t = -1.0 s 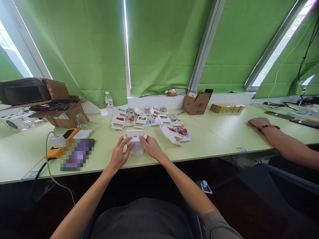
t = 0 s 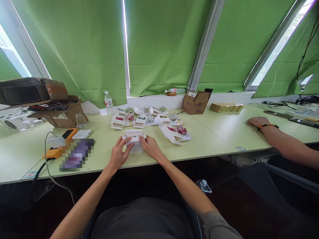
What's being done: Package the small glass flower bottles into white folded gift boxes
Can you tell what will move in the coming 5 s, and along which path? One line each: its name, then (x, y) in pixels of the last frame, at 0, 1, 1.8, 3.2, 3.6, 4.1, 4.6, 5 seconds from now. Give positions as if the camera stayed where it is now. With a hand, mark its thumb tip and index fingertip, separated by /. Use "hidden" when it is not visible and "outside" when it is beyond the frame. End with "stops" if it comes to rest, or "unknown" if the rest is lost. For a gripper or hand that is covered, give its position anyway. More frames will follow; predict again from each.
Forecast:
left hand: (132, 145)/(132, 139) (132, 145)/(131, 138) (132, 145)/(130, 135) stops
right hand: (141, 137)/(141, 144) (140, 136)/(140, 143) (140, 135)/(139, 140) (137, 140)/(139, 132) (139, 142)/(143, 129) (140, 141)/(141, 130) stops

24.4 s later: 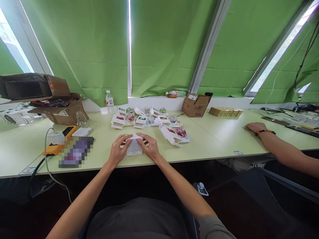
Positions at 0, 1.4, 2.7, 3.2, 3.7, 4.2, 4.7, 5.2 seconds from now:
left hand: (131, 141)/(133, 137) (128, 140)/(131, 137) (129, 140)/(134, 133) (132, 141)/(130, 131) (131, 140)/(128, 134) (131, 139)/(127, 130) (126, 137)/(128, 131) (125, 137)/(127, 132)
right hand: (139, 140)/(136, 134) (139, 140)/(138, 130) (133, 149)/(137, 131) (131, 153)/(136, 131) (132, 149)/(135, 142) (133, 146)/(137, 136) (135, 146)/(137, 130) (135, 145)/(137, 131)

